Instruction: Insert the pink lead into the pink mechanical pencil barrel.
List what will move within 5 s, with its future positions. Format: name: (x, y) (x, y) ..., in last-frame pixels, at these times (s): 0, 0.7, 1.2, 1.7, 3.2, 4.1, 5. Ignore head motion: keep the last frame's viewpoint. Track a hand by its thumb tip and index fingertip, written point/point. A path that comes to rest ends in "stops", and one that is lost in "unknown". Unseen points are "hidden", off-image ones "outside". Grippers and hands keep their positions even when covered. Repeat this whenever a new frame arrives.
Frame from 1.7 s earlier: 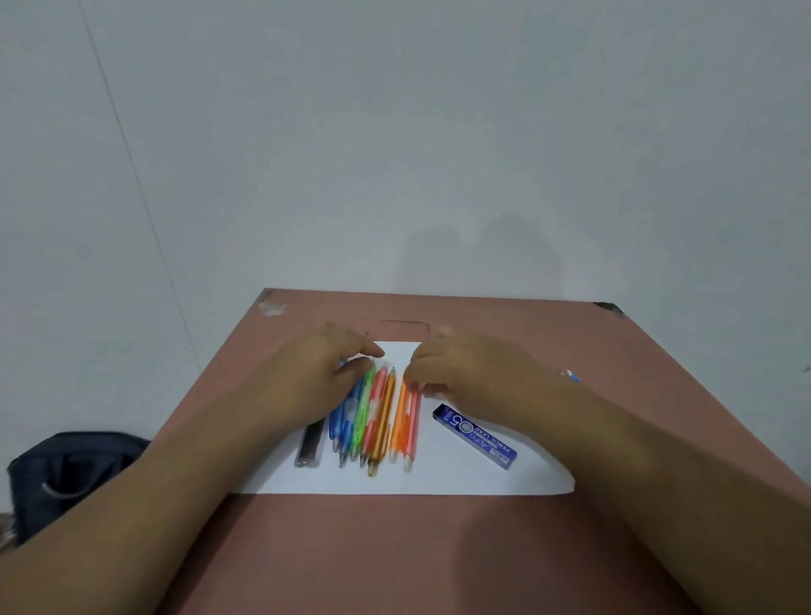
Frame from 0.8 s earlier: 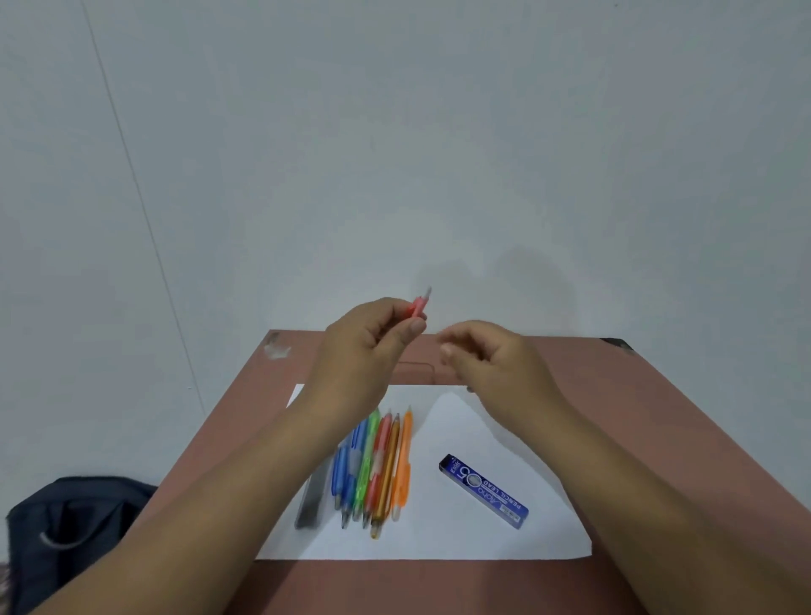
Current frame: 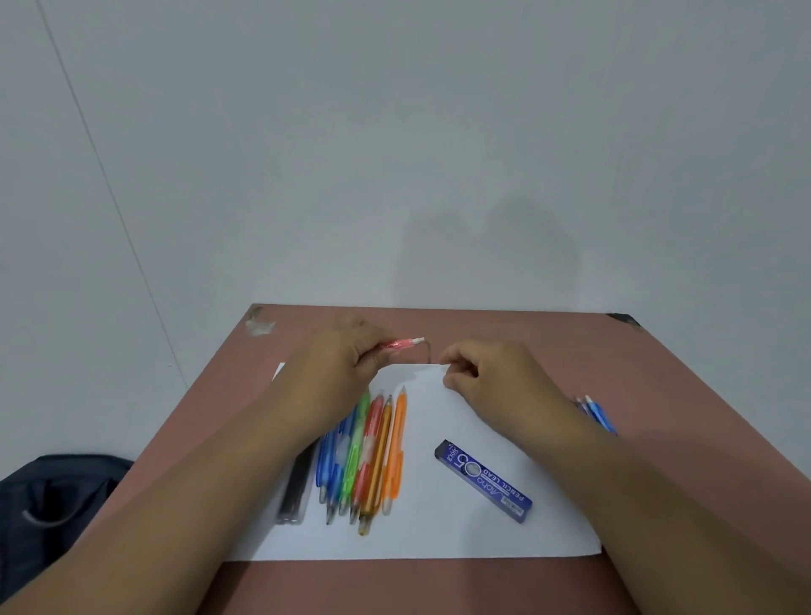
pink mechanical pencil: (398, 345) (401, 353) (398, 351) (416, 355) (456, 381) stops
lead case with blue label: (483, 481) (483, 481) (483, 481) (483, 481) (476, 459) (450, 374) (462, 342)
small white pencil eraser: (419, 340) (425, 350) (438, 374) (450, 397) stops
left hand: (395, 344)/(404, 336) (402, 352)/(413, 338) (397, 349)/(407, 335) (408, 355)/(428, 336) (429, 386)/(434, 384) (422, 359)/(420, 361) (418, 361)/(428, 367)
right hand: (451, 375)/(437, 366) (437, 352)/(430, 344) (460, 374)/(457, 387) (440, 354)/(433, 345) (463, 464)/(470, 452) (445, 386)/(451, 376) (477, 332)/(458, 289)

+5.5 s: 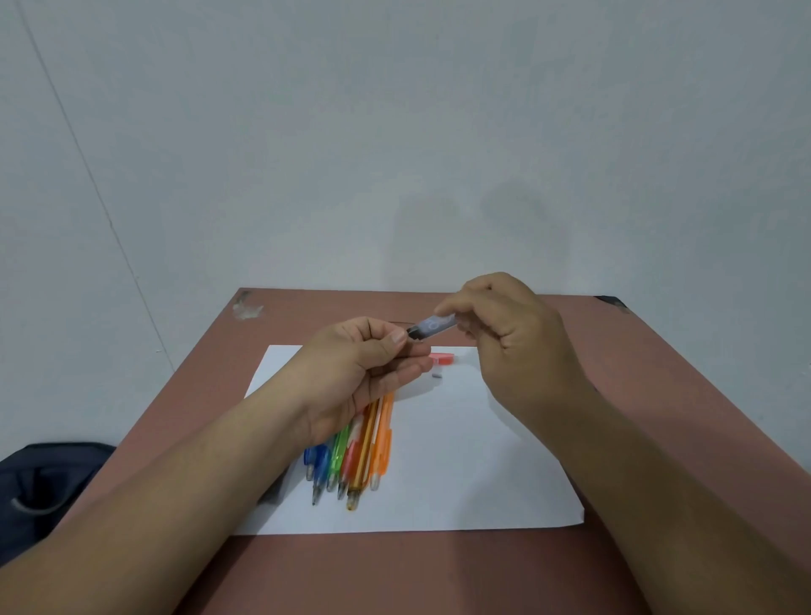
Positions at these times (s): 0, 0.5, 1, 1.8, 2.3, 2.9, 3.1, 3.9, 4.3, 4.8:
lead case with blue label: (437, 325) (447, 320) (441, 330) (441, 325) (468, 307) (477, 302) (479, 299) (419, 342) (418, 347) (412, 343)
thin pencil lead: hidden hidden hidden hidden (413, 321) (403, 308) (400, 290) hidden hidden hidden
left hand: (400, 340)/(413, 342) (403, 341)/(413, 343) (385, 307)/(417, 335) (380, 299)/(423, 340) (396, 319)/(405, 330) (375, 302)/(378, 316) (360, 290)/(367, 304) (399, 311)/(400, 318) (392, 298)/(396, 309) (380, 291)/(384, 301)
right hand: (469, 308)/(437, 296) (467, 310)/(436, 271) (468, 314)/(436, 302) (475, 312)/(443, 303) (503, 302)/(475, 288) (504, 303)/(483, 286) (500, 306)/(489, 290) (427, 348)/(413, 345) (423, 351)/(413, 350) (422, 343)/(411, 343)

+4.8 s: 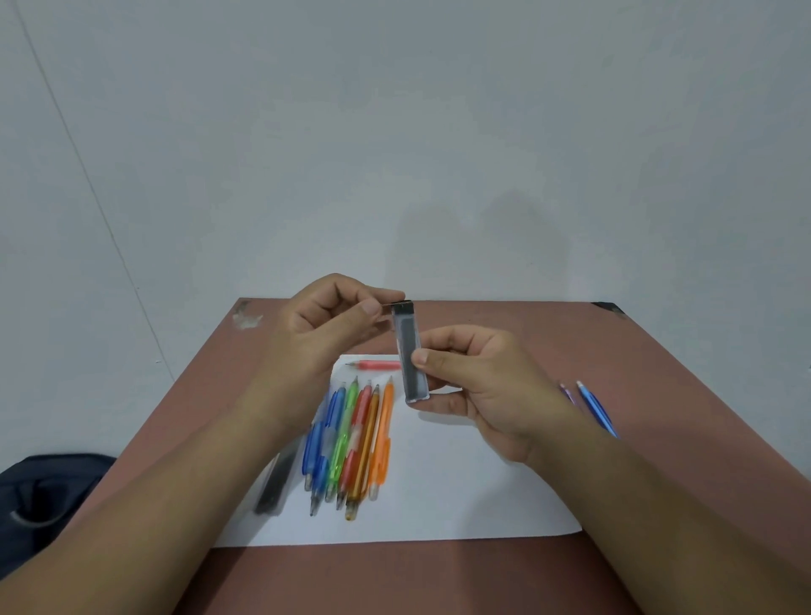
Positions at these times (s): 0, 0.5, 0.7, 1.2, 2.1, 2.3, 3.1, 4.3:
pink mechanical pencil: (378, 365) (378, 365) (378, 365) (378, 365) (405, 321) (407, 324) (408, 329) (415, 324)
lead case with blue label: (409, 353) (439, 451) stops
thin pencil lead: hidden (418, 330) (423, 336) (434, 321) (476, 290) (480, 284) (460, 309) (468, 297)
left hand: (376, 301)/(380, 311) (389, 324)/(388, 330) (396, 334)/(396, 336) (399, 323)/(403, 322) (377, 327)/(389, 324) (387, 333)/(399, 328) (392, 331)/(405, 324) (396, 335)/(407, 331)
right hand: (419, 352)/(408, 352) (429, 428)/(424, 431) (435, 350)/(445, 345) (446, 331)/(441, 321) (463, 307)/(461, 294) (469, 306)/(453, 294) (458, 316)/(448, 302) (457, 309)/(451, 300)

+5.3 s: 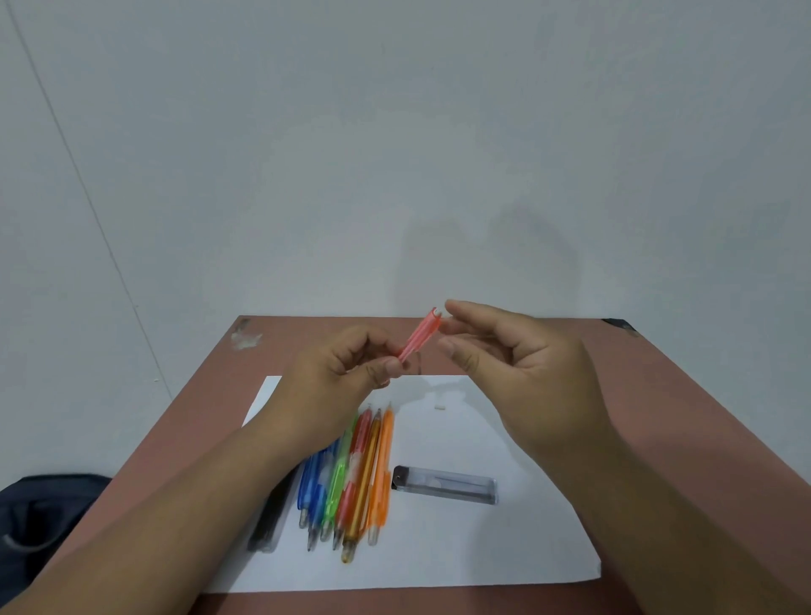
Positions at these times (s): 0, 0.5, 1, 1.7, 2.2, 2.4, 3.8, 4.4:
pink mechanical pencil: (418, 337) (402, 326) (393, 340) (404, 348) (410, 360) (407, 358) (397, 349) (404, 349)
small clear pencil cap: (438, 393) (438, 393) (438, 393) (438, 393) hidden hidden (447, 345) (451, 343)
small white pencil eraser: (440, 407) (439, 406) (451, 340) (445, 344) hidden hidden hidden hidden
left hand: (393, 360)/(408, 355) (373, 343)/(393, 328) (358, 343)/(380, 339) (363, 349)/(392, 338) (363, 349)/(395, 340) (362, 351)/(393, 347) (365, 344)/(385, 337) (369, 350)/(392, 334)
right hand: (448, 347)/(450, 301) (445, 395)/(443, 399) (467, 343)/(459, 351) (462, 347)/(455, 354) (468, 364)/(454, 369) (460, 350)/(451, 364) (463, 346)/(455, 343) (465, 342)/(459, 342)

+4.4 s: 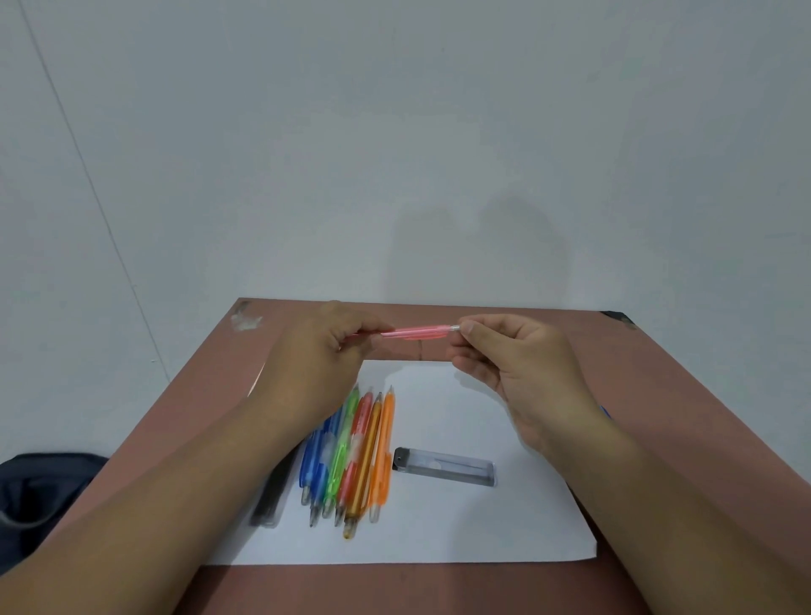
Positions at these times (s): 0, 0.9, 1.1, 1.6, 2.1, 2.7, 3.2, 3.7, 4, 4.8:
pink mechanical pencil: (407, 334) (514, 359) (514, 365) (516, 361) (516, 360) (516, 361) (516, 360) (512, 362) (511, 327) (647, 404)
small clear pencil cap: (455, 328) (592, 294) (593, 299) (600, 300) (602, 303) (604, 297) (601, 301) (596, 303) hidden hidden
left hand: (372, 334)/(395, 319) (435, 317)/(483, 386) (434, 325)/(489, 387) (436, 332)/(492, 398) (434, 332)/(492, 398) (436, 334)/(491, 402) (457, 406)/(492, 400) (467, 392)/(483, 404) (444, 372)/(460, 392) (572, 429)/(564, 391)
right hand: (468, 328)/(462, 328) (585, 281)/(574, 312) (585, 287)/(575, 318) (592, 291)/(584, 319) (594, 293)/(588, 320) (596, 285)/(584, 316) (590, 291)/(589, 318) (588, 292)/(581, 321) (566, 266)/(536, 291) (685, 435)/(683, 443)

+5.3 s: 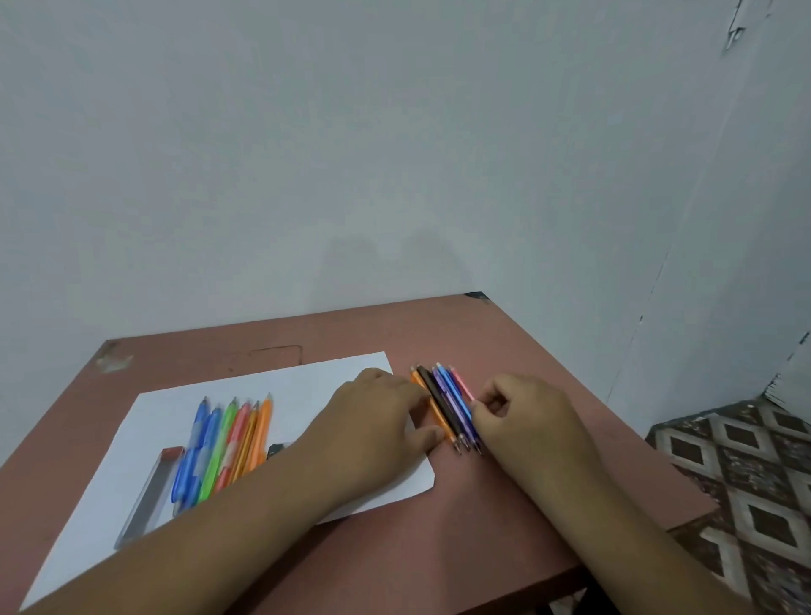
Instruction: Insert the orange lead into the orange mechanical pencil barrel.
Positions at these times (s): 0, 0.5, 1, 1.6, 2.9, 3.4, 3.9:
pink mechanical pencil: (463, 385) (470, 395) (443, 377) stops
orange mechanical pencil: (260, 434) (260, 434) (260, 434) (252, 465) (238, 340) (234, 354) (244, 359)
small clear pencil cap: (244, 503) (244, 503) (244, 503) (247, 504) (270, 323) hidden hidden
small white pencil eraser: hidden hidden hidden hidden (272, 337) (274, 352) (284, 356)
left hand: (447, 422)/(433, 394) (371, 405)/(369, 375) (210, 408)/(222, 388) (203, 420)/(219, 400) (250, 342)/(255, 344) (251, 356)/(258, 350) (259, 357)/(269, 349)
right hand: (480, 399)/(481, 410) (471, 379)/(475, 396) (316, 387)/(299, 393) (275, 459)/(251, 429) (300, 321)/(292, 325) (312, 370)/(294, 343) (288, 351)/(281, 355)

